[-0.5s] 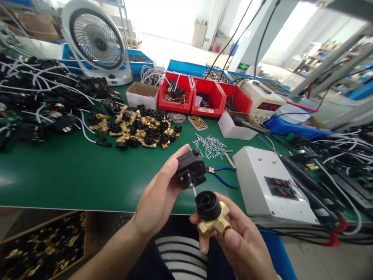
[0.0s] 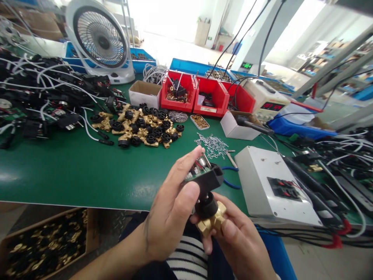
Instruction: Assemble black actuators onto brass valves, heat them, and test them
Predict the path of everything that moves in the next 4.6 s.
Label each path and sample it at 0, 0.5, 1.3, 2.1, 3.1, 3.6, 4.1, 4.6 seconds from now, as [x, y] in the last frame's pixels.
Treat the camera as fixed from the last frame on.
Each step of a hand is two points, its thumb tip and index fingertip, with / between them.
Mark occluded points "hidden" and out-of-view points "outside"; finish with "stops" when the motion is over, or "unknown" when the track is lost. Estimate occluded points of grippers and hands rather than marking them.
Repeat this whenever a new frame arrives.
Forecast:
brass valve with black collar: [211, 217] [213, 205] [235, 214] [191, 183] [191, 184] [210, 199] [213, 207] [193, 190]
black actuator with grey cable: [203, 176] [210, 174] [225, 178] [184, 169] [182, 170] [200, 175] [203, 180] [188, 174]
small metal retaining clip: hidden hidden hidden hidden hidden [207, 175] [207, 186] [191, 176]
blue-handled cutting pliers: [230, 176] [230, 176] hidden hidden hidden hidden hidden [218, 173]
left hand: [192, 180]/[200, 150] [204, 186]/[207, 151] [230, 220]/[217, 171] [191, 186]/[178, 165] [190, 186]/[180, 166] [210, 203]/[197, 163] [212, 210]/[203, 167] [192, 193]/[188, 166]
right hand: [224, 218]/[203, 193] [219, 205]/[208, 182] [263, 167]/[231, 157] [207, 151]/[209, 152] [194, 155]/[190, 151] [216, 173]/[215, 171] [217, 179]/[212, 181] [218, 177]/[220, 165]

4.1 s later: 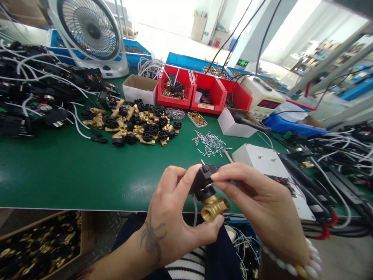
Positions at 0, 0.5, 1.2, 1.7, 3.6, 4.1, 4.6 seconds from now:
brass valve with black collar: [214, 207] [192, 189] [193, 188] [193, 191] [201, 191] stops
black actuator with grey cable: [204, 180] [188, 173] [189, 173] [188, 174] [197, 175] [194, 177] [197, 176]
small metal retaining clip: [208, 186] [190, 175] [190, 176] [190, 177] [198, 178] stops
blue-handled cutting pliers: hidden [217, 171] [214, 180] stops
dark grey mallet: [249, 122] [249, 122] [249, 122] [263, 104] hidden [224, 183] [284, 161]
left hand: [212, 210]/[204, 166] [191, 193]/[186, 165] [192, 191]/[184, 164] [192, 194]/[185, 165] [202, 196]/[196, 166] stops
right hand: [218, 179]/[213, 181] [217, 175]/[218, 163] [243, 136]/[261, 119] [260, 114]/[272, 126] unknown

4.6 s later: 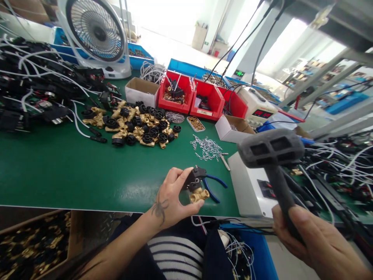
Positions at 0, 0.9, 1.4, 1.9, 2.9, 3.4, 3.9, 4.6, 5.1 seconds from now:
brass valve with black collar: [199, 194] [202, 200] [202, 201] [205, 201] [202, 196] stops
dark grey mallet: [275, 167] [176, 171] [170, 176] [179, 166] [278, 182] [227, 192] [291, 183] [294, 188] [225, 190]
left hand: [199, 199]/[194, 169] [201, 202]/[199, 173] [201, 205]/[200, 175] [203, 204]/[201, 176] [201, 200]/[195, 187] [202, 201]/[197, 189] [202, 200]/[196, 189] stops
right hand: [273, 205]/[265, 226] [208, 188]/[202, 189] [207, 192]/[201, 191] [209, 189]/[204, 189] [280, 209]/[263, 227] [254, 219]/[264, 244] [284, 210]/[273, 236] [282, 215]/[272, 236] [249, 214]/[258, 234]

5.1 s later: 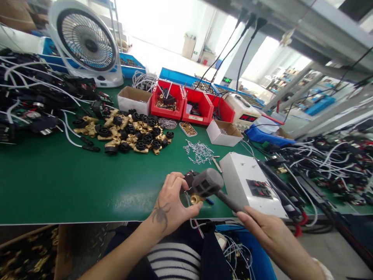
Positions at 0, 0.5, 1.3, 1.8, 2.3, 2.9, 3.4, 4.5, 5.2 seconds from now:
brass valve with black collar: [196, 199] [198, 197] [198, 195] [197, 198] [199, 198] [198, 199] [195, 201] [214, 216] [222, 225]
black actuator with grey cable: [189, 181] [193, 181] [193, 180] [189, 183] [193, 182] [193, 183] [188, 182] [209, 186] [216, 191]
small metal retaining clip: [195, 186] [195, 186] hidden hidden hidden hidden hidden [212, 200] [220, 208]
dark grey mallet: [217, 191] [265, 183] [233, 183] [221, 188] [264, 181] [235, 185] [211, 194] [238, 136] [238, 136]
left hand: [196, 199]/[188, 191] [196, 200]/[187, 191] [197, 200]/[191, 172] [196, 200]/[191, 173] [197, 201]/[192, 173] [197, 201]/[192, 174] [197, 200]/[191, 173] [214, 217]/[207, 196] [210, 204]/[216, 209]
right hand: [239, 213]/[248, 231] [258, 204]/[257, 227] [244, 205]/[249, 228] [242, 208]/[253, 233] [255, 203]/[259, 230] [242, 207]/[250, 229] [235, 211]/[244, 231] [224, 194]/[213, 167] [225, 202]/[221, 178]

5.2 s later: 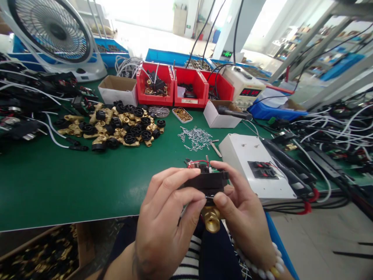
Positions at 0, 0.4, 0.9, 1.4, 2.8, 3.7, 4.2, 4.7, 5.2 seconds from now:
brass valve with black collar: [211, 217] [209, 218] [203, 212] hidden hidden [203, 213] [203, 213] [203, 214] [195, 212]
black actuator with grey cable: [204, 179] [201, 178] [194, 179] [204, 195] [211, 210] [193, 181] [192, 179] [192, 179] [196, 177]
small metal retaining clip: [209, 198] [204, 198] [199, 199] hidden hidden [197, 197] [196, 195] [196, 195] hidden
left hand: [197, 194]/[203, 200] [195, 195]/[210, 187] [191, 178]/[192, 168] [218, 220]/[200, 175] [225, 239]/[206, 186] [187, 178]/[198, 177] [182, 174]/[198, 178] [182, 177]/[197, 180] [179, 177]/[197, 177]
right hand: [213, 191]/[211, 164] [211, 192]/[208, 164] [216, 178]/[215, 150] [237, 142]/[238, 142] [241, 142]/[240, 139] [241, 137]/[243, 142] [240, 135]/[244, 144] [240, 134]/[244, 144] [241, 129]/[245, 143]

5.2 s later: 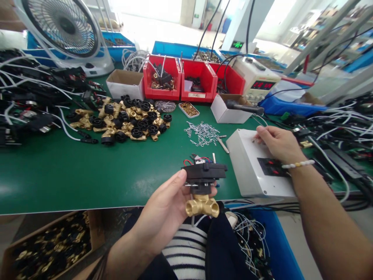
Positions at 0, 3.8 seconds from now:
brass valve with black collar: [202, 205] [166, 217]
black actuator with grey cable: [203, 171] [163, 175]
left hand: [186, 171]/[204, 171] [175, 175]/[190, 176]
right hand: [252, 124]/[255, 139] [263, 125]/[274, 114]

